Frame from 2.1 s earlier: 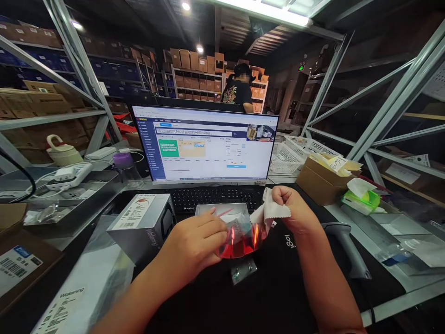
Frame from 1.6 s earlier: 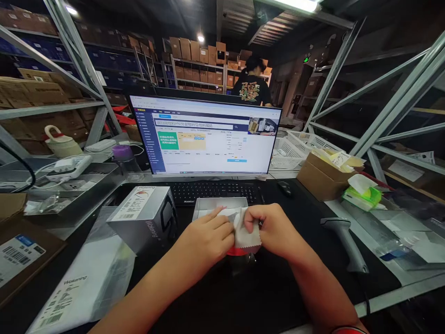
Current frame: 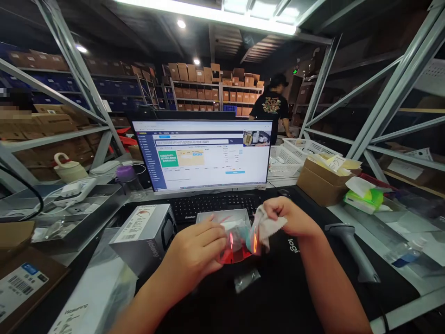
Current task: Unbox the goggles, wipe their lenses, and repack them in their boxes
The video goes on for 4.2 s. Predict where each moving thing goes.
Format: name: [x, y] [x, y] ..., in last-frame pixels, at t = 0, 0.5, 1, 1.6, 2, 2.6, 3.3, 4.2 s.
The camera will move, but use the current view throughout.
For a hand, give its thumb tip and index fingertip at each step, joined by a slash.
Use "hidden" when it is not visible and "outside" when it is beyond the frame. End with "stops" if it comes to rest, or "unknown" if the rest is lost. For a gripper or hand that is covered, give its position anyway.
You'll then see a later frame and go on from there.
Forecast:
pink goggles with red mirrored lens: [238, 243] [214, 216] [231, 221] [231, 210] [236, 220] [241, 256] [237, 255] [228, 222]
light grey cleaning cloth: [268, 226] [222, 240] [239, 217] [232, 226] [250, 229] [260, 262] [252, 260] [227, 241]
left hand: [231, 254]/[228, 251] [209, 228]/[210, 221] [231, 239]/[233, 232] [225, 236]/[229, 230] [226, 237]/[232, 231] [238, 255]/[242, 258] [234, 254]/[240, 253] [213, 232]/[219, 221]
right hand: [267, 221]/[281, 217] [216, 237]/[236, 233] [238, 209]/[254, 220] [231, 221]/[252, 232] [249, 211]/[273, 213] [265, 254]/[267, 252] [256, 257]/[265, 248] [230, 242]/[234, 250]

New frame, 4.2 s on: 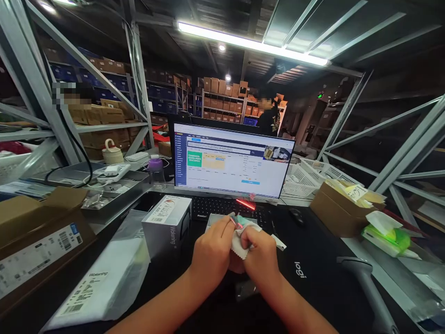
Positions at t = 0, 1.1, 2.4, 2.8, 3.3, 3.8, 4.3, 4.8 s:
pink goggles with red mirrored lens: [243, 225] [256, 233] [252, 228] [238, 224] [242, 258] [239, 251] [237, 240] [232, 225]
light grey cleaning cloth: [240, 243] [265, 224] [263, 229] [245, 244] [243, 253] [267, 271] [272, 222] [292, 251]
left hand: [229, 231]/[235, 223] [247, 247]/[256, 243] [236, 241]/[248, 234] [243, 257]/[243, 224] [230, 245]/[249, 239] [230, 241]/[242, 233] [223, 230]/[230, 223] [218, 221]/[222, 215]
right hand: [242, 246]/[245, 253] [272, 212]/[281, 228] [262, 217]/[275, 232] [250, 231]/[263, 242] [243, 253]/[257, 263] [262, 276]/[282, 264] [275, 228]/[285, 229] [282, 232]/[279, 221]

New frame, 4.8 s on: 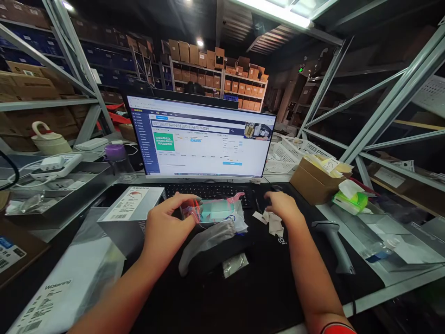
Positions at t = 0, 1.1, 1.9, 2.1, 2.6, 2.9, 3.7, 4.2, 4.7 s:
pink goggles with red mirrored lens: [212, 212] [244, 205] [263, 202] [267, 201] [271, 208] [296, 233] [269, 304] [267, 292] [245, 286]
grey soft pouch: [207, 241] [207, 241] [228, 232] [231, 231] [234, 217] [233, 266] [232, 271] [242, 274] [233, 265]
left hand: [195, 209]/[199, 202] [227, 218]/[221, 230] [239, 233]/[232, 222] [237, 232]/[229, 225] [207, 222]/[216, 214] [209, 272]/[223, 254] [238, 273]/[234, 297] [242, 272]/[239, 291] [231, 282]/[227, 304]
right hand: [264, 209]/[261, 199] [263, 196]/[256, 200] unknown

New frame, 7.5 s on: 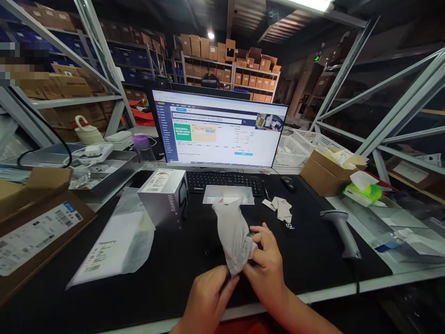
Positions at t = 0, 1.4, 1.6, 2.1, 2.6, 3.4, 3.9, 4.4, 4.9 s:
grey soft pouch: [234, 236] [248, 228] [239, 214] [274, 199] [225, 247] [242, 252] hidden hidden hidden
black zippered goggles case: hidden hidden hidden [233, 241] [222, 252] [232, 255] [241, 248] [234, 248] [238, 254]
left hand: [236, 279]/[233, 286] [229, 217]/[231, 226] [235, 216]/[236, 218] [224, 273]/[241, 258] [218, 285]/[233, 270] [230, 270]/[235, 262] [231, 261]/[238, 221] [203, 266]/[205, 251] [202, 266]/[213, 237]
right hand: [244, 252]/[240, 261] [263, 233]/[274, 191] [249, 236]/[236, 202] [268, 209]/[271, 184] [242, 243]/[232, 239] [249, 282]/[232, 273] [246, 280]/[245, 227] [255, 263]/[241, 230] [257, 266]/[240, 236]

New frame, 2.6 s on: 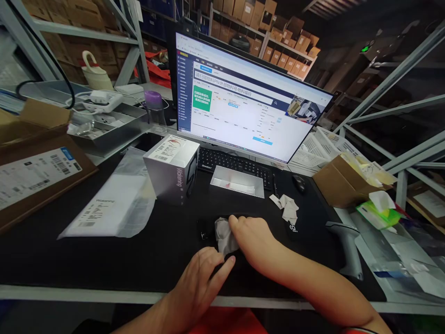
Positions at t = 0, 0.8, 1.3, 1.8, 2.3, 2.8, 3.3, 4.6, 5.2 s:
grey soft pouch: [226, 236] [245, 247] hidden hidden hidden hidden hidden hidden hidden
black zippered goggles case: [224, 241] [234, 248] [245, 242] [236, 240] [240, 247] [235, 244] hidden [252, 248] [313, 235]
left hand: [214, 273]/[233, 263] [229, 262]/[236, 256] [231, 252]/[248, 214] [200, 248]/[205, 234] [200, 249]/[216, 223] [195, 232]/[191, 243] [260, 248]/[257, 243] [217, 262]/[251, 223] [221, 191]/[224, 192]
right hand: [246, 237]/[235, 230] [248, 280]/[233, 267] [243, 274]/[256, 224] [256, 260]/[249, 224] [258, 264]/[246, 230] [256, 259]/[242, 221] [225, 255]/[223, 226] [289, 209]/[276, 207] [337, 221]/[328, 207]

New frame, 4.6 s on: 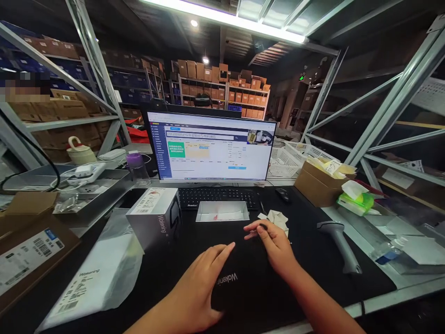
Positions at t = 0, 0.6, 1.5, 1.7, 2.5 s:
black zippered goggles case: [240, 272] [299, 241] [227, 255] [230, 250] [220, 254]
shallow white box tray: [222, 212] [225, 214] [224, 251] [228, 247] [221, 256]
left hand: [214, 302]/[235, 247] [208, 225]/[212, 225] [214, 278]/[211, 262] [213, 273]/[219, 261] [183, 207]/[163, 182]
right hand: [261, 222]/[252, 225] [311, 221]/[304, 210] [245, 241]/[250, 229] [252, 245]/[255, 241] [239, 278]/[242, 265]

